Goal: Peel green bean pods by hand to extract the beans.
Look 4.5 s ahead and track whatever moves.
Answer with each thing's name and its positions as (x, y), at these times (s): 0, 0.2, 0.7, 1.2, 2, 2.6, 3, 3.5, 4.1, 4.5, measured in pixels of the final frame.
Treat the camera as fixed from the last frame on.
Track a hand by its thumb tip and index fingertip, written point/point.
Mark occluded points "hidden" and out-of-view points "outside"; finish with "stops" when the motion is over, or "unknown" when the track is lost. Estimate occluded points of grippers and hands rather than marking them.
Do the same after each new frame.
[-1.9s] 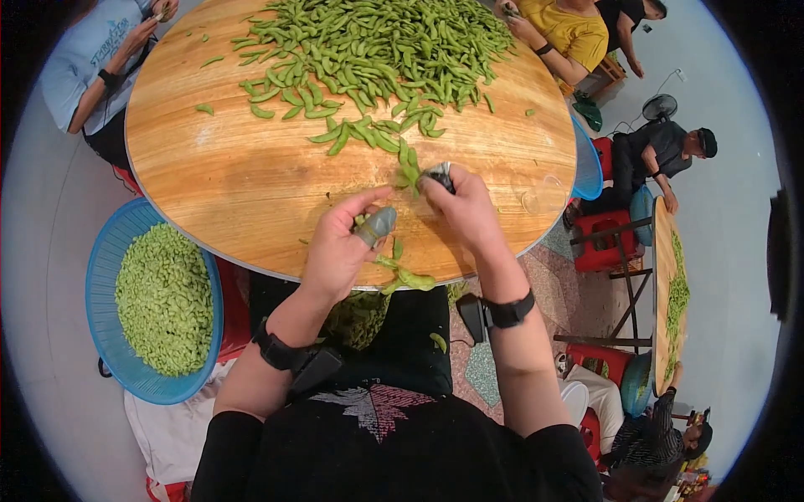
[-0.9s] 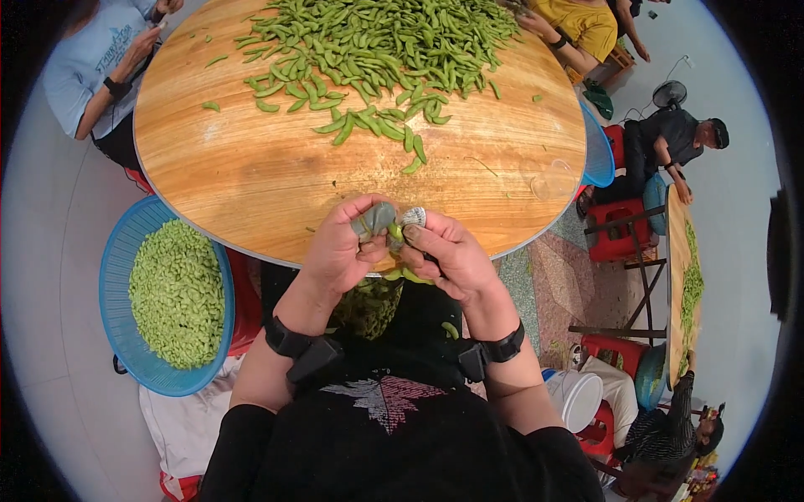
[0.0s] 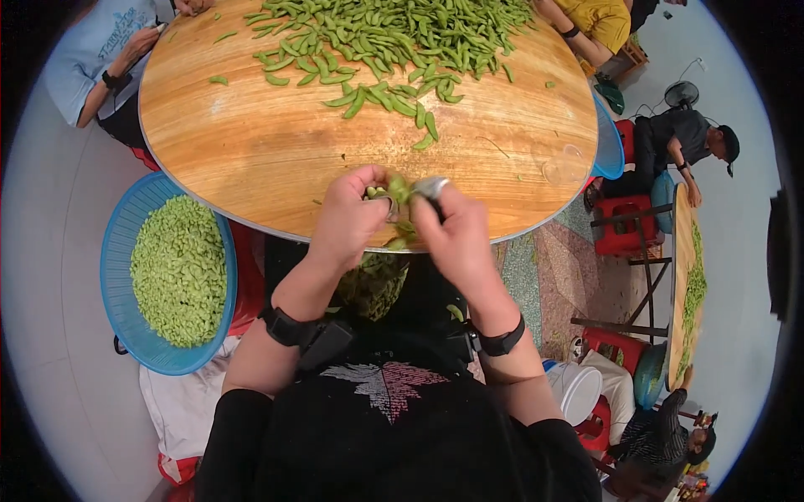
small black-handled shelling blade: (433, 205) (451, 228) (396, 182) (393, 213) (419, 203) hidden hidden hidden hidden hidden
green bean pod: (400, 191) (387, 186) (366, 178) (385, 200) (386, 186) (392, 213) hidden hidden hidden hidden
green bean pod: (431, 125) (431, 125) (431, 125) (431, 125) (431, 125) (431, 129) (401, 173) (392, 199) (392, 182) (416, 223)
green bean pod: hidden hidden hidden hidden hidden hidden (421, 107) (421, 107) (421, 107) (420, 127)
handful of shelled beans: (374, 192) (244, 200) hidden hidden hidden hidden hidden hidden hidden hidden
left hand: (387, 200)/(398, 184) (254, 194)/(257, 170) (195, 226)/(189, 202) (376, 204)/(378, 194) (391, 203)/(393, 183) (378, 225)/(408, 193) (385, 191)/(390, 163) (387, 192)/(376, 182) (382, 197)/(389, 181) (380, 214)/(413, 198)
right hand: (417, 205)/(423, 205) (426, 230)/(427, 225) (379, 186)/(383, 186) (397, 213)/(394, 231) (404, 202)/(400, 206) (444, 129)/(445, 120) (410, 171)/(416, 190) (408, 203)/(402, 222) (405, 181)/(409, 202) (421, 116)/(438, 119)

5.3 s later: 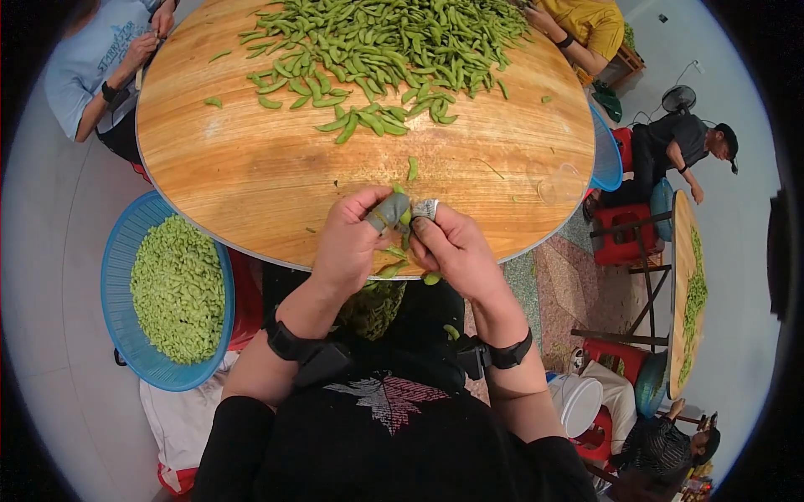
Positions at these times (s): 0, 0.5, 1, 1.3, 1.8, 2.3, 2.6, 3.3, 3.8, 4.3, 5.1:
small black-handled shelling blade: (418, 226) (418, 228) (421, 204) (423, 188) (412, 229) (420, 250) (425, 263) (419, 130) (437, 147) (433, 202) (408, 236)
short green bean pod: (412, 169) (412, 169) (406, 188) (402, 201) (402, 225) (395, 232) (396, 243) (371, 225) hidden hidden hidden
green bean pod: (404, 213) (401, 214) (403, 238) hidden hidden hidden hidden hidden hidden hidden hidden
green bean pod: hidden hidden hidden hidden hidden hidden hidden hidden (405, 144) (401, 185) (389, 223)
curved green bean pod: hidden hidden hidden hidden hidden hidden hidden hidden (414, 146) (411, 166) (411, 166)
handful of shelled beans: hidden hidden hidden (360, 217) hidden hidden hidden hidden (340, 220) (351, 217) (367, 213)
left hand: (392, 204)/(396, 196) (400, 222)/(405, 214) (378, 236)/(399, 223) (392, 224)/(392, 192) (383, 211)/(390, 196) (384, 216)/(388, 206) (384, 230)/(391, 215) (349, 221)/(368, 202) (377, 224)/(380, 208) (400, 216)/(413, 190) (389, 216)/(396, 209)
right hand: (417, 222)/(411, 239) (420, 224)/(416, 238) (420, 180)/(420, 170) (412, 196)/(408, 195) (412, 218)/(399, 227) (405, 229)/(391, 238) (411, 229)/(399, 239) (401, 139)/(412, 138) (420, 156)/(427, 151) (413, 207)/(413, 214) (400, 219)/(394, 229)

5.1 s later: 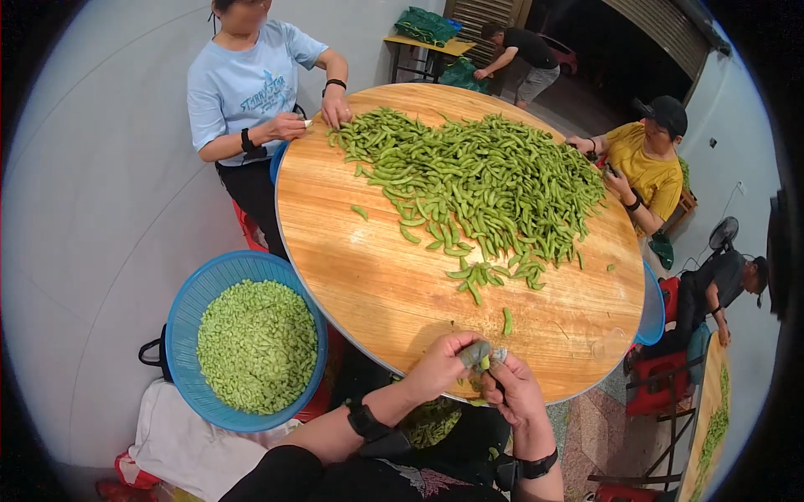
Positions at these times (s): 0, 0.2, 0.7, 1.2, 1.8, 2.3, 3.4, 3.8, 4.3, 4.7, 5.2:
small black-handled shelling blade: (495, 374) (504, 365) (513, 360) (511, 378) (508, 399) (504, 333) hidden hidden (512, 382) (494, 378) (496, 326)
curved green bean pod: (506, 321) (506, 321) (506, 321) (506, 321) (506, 321) (490, 324) (517, 364) (507, 369) (446, 375) hidden hidden
handful of shelled beans: (466, 350) (468, 350) hidden hidden (224, 325) hidden hidden hidden hidden hidden hidden
left hand: (485, 357)/(490, 352) (485, 355)/(490, 344) (485, 375)/(497, 343) (478, 376)/(489, 361) (226, 334)/(226, 314) (323, 334)/(324, 314) (516, 368)/(514, 365) (503, 374)/(510, 363) (419, 375)/(449, 362) (463, 379)/(476, 370) (462, 378)/(462, 368)
right hand: (493, 360)/(486, 367) (497, 357)/(492, 368) (506, 357)/(500, 356) (509, 357)/(509, 362) (495, 400)/(494, 391) (499, 333)/(506, 336) (514, 370)/(510, 371) (515, 374)/(509, 380) (503, 380)/(509, 371) (488, 381)/(497, 374) (489, 328)/(498, 324)

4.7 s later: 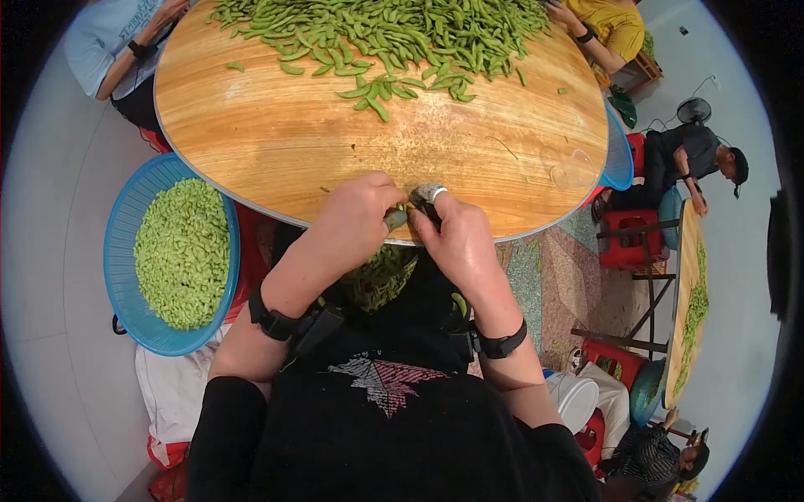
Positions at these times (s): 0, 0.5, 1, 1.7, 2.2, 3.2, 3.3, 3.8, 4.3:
small black-handled shelling blade: (427, 210) (417, 144) (432, 154) hidden hidden (453, 211) (438, 203) (428, 224) (424, 190)
green bean pod: hidden hidden (409, 148) (396, 196) (394, 168) (421, 183) (416, 186) (404, 195) (385, 179)
left hand: (386, 216)/(399, 202) (385, 215)/(381, 203) (381, 213)/(380, 198) (387, 184)/(389, 176) (399, 181)/(399, 165) (409, 186)/(415, 161) (401, 177)/(401, 158) (395, 184)/(398, 171) (396, 188)/(399, 170)
right hand: (419, 214)/(430, 205) (406, 147)/(420, 143) (418, 158)/(419, 168) (408, 200)/(408, 221) (413, 182)/(417, 201) (436, 180)/(428, 191) (431, 184)/(426, 200) (419, 198)/(414, 207) (409, 186)/(411, 202)

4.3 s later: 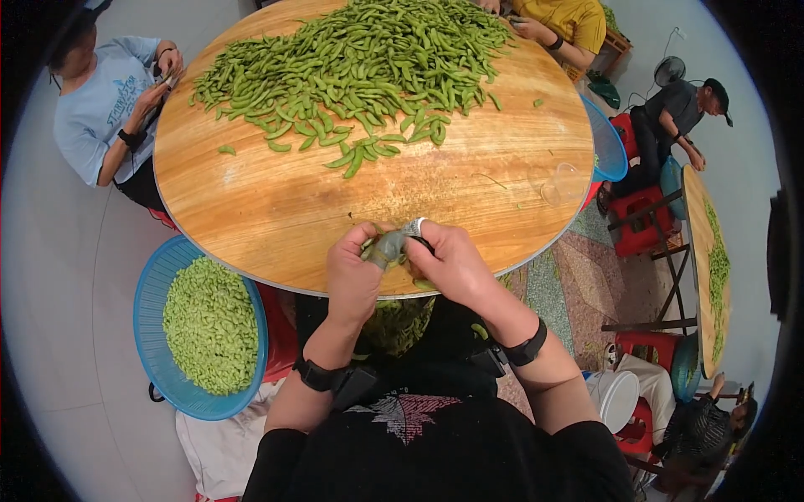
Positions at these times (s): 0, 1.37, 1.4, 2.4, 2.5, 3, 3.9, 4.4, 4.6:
small black-handled shelling blade: (421, 243) (422, 262) (421, 264) (409, 154) (413, 167) (433, 252) (415, 269) (422, 247) (411, 245)
green bean pod: hidden (397, 164) (397, 164) hidden hidden (399, 239) (399, 257) (384, 243) (388, 231)
left hand: (394, 248)/(394, 231) (381, 236)/(377, 230) (383, 237)/(378, 232) (369, 251)/(381, 229) (370, 254)/(387, 234) (386, 242)/(392, 213) (381, 246)/(377, 240) (392, 244)/(389, 231) (380, 238)/(378, 221)
right hand: (406, 244)/(411, 257) (415, 248)/(420, 266) (413, 250)/(419, 268) (394, 164)/(409, 167) (396, 162)/(413, 161) (406, 235)/(412, 240) (407, 252)/(408, 271) (403, 247)/(402, 257) (400, 221)/(405, 240)

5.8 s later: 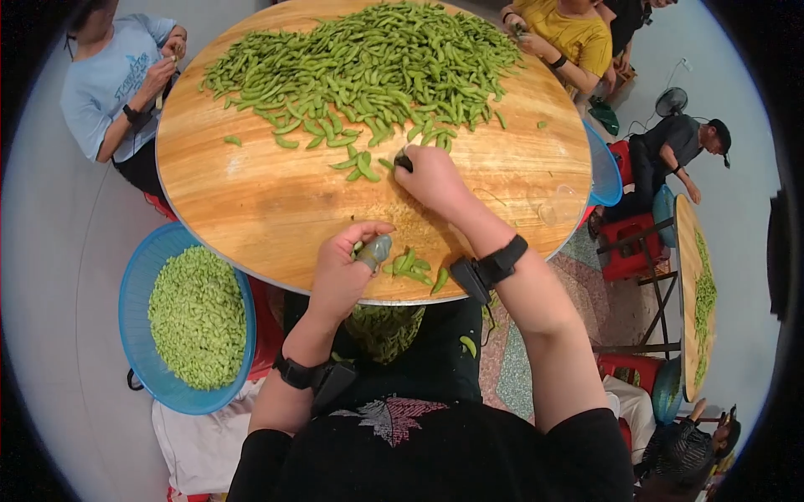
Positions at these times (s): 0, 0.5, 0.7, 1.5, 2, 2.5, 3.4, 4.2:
small black-handled shelling blade: (403, 162) (406, 189) (376, 171) (398, 212) (415, 245) (457, 142) (396, 205) (405, 223)
green bean pod: hidden hidden hidden (374, 233) (388, 241) (416, 259) hidden hidden
green bean pod: hidden hidden hidden hidden hidden hidden (380, 202) (388, 236)
left hand: (390, 255)/(395, 230) (368, 247)/(375, 230) (383, 253)/(391, 235) (376, 235)/(373, 227) (392, 248)/(389, 232) (385, 271)/(407, 248) (381, 249)/(386, 222) (372, 250)/(377, 223)
right hand: (401, 168)/(409, 166) (388, 200)/(398, 197) (372, 182)/(384, 169) (396, 243)/(401, 262) (401, 245)/(406, 256) (446, 148)/(456, 148) (392, 213)/(409, 208) (401, 229)/(402, 236)

